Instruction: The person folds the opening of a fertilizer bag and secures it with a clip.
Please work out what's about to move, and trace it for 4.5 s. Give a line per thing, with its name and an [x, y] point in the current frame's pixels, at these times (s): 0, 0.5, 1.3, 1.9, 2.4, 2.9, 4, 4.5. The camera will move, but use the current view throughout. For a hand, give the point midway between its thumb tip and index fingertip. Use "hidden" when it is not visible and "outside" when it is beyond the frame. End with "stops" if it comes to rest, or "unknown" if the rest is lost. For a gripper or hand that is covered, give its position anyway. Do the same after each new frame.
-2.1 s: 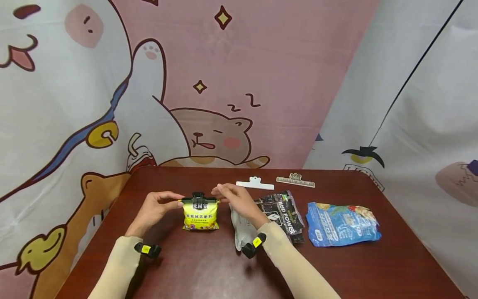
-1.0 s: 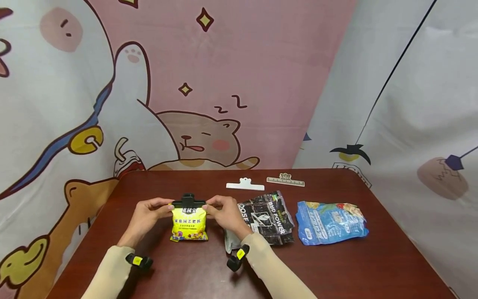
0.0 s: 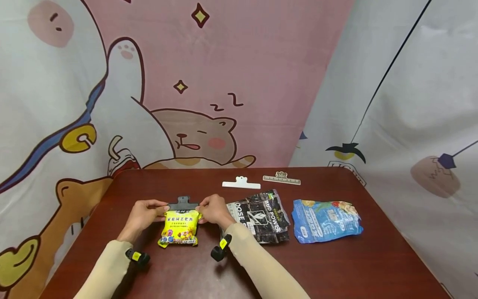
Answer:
left hand: [172, 207] [173, 210] [174, 208] [180, 197] [201, 189] [229, 185] [264, 192] [264, 195]
right hand: [201, 209] [201, 213] [200, 207] [210, 199] [237, 195] [268, 199] [298, 227] [286, 234]

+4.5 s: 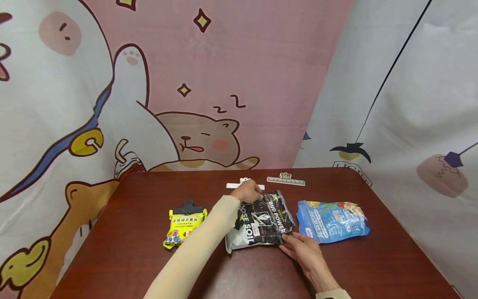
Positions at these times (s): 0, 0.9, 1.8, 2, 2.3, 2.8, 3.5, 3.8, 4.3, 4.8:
black and white soil bag: [258, 221] [261, 221] [258, 216] [257, 216] [256, 214] [254, 212] [253, 212] [253, 212] [253, 215] [256, 216]
left hand: [268, 196] [270, 196] [263, 188] [260, 184] [255, 180] [246, 179] [235, 186] [231, 193] [228, 204] [228, 205]
right hand: [290, 235] [291, 232] [287, 220] [290, 214] [290, 206] [285, 200] [291, 199] [292, 199] [285, 200] [285, 203]

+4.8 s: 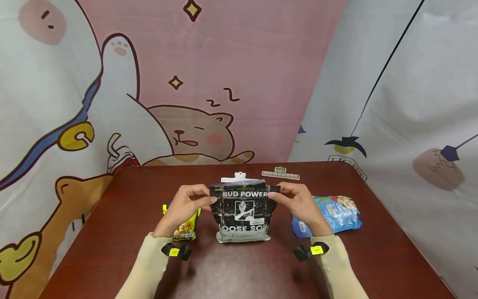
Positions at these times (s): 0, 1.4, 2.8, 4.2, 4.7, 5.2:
left hand: [220, 201] [224, 191] [225, 200] [248, 202] [248, 204] [245, 206]
right hand: [278, 198] [271, 191] [268, 197] [250, 202] [250, 205] [257, 205]

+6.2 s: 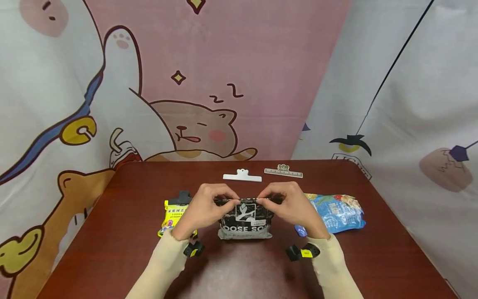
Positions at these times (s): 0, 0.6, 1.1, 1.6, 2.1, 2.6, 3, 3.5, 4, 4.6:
left hand: [245, 203] [240, 202] [236, 200] [232, 201] [229, 200] [224, 200] [224, 199] [224, 197] stops
right hand: [263, 202] [264, 201] [269, 200] [272, 200] [273, 199] [277, 198] [277, 197] [278, 196] [278, 194] [281, 189]

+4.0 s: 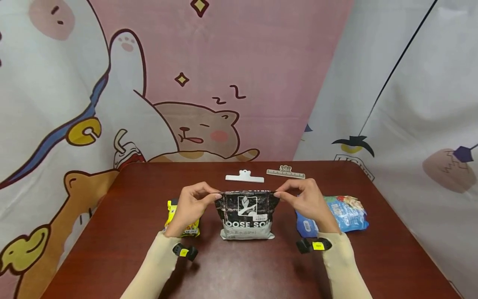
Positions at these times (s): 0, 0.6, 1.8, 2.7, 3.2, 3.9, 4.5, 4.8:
right hand: [280, 194] [283, 190] [265, 176] [253, 177] [248, 175] stops

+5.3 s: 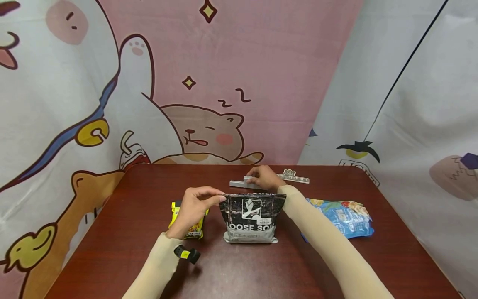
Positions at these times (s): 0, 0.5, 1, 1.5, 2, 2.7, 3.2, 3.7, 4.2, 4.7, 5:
white plastic clip: [248, 184] [250, 182] [253, 183] [260, 183] [269, 181] [273, 180] [274, 179] [271, 179] [266, 183] [261, 185] [258, 188]
right hand: [252, 179] [254, 179] [257, 179] [266, 177] [276, 175] [282, 174] [285, 172] [282, 173] [276, 177] [272, 179] [269, 181]

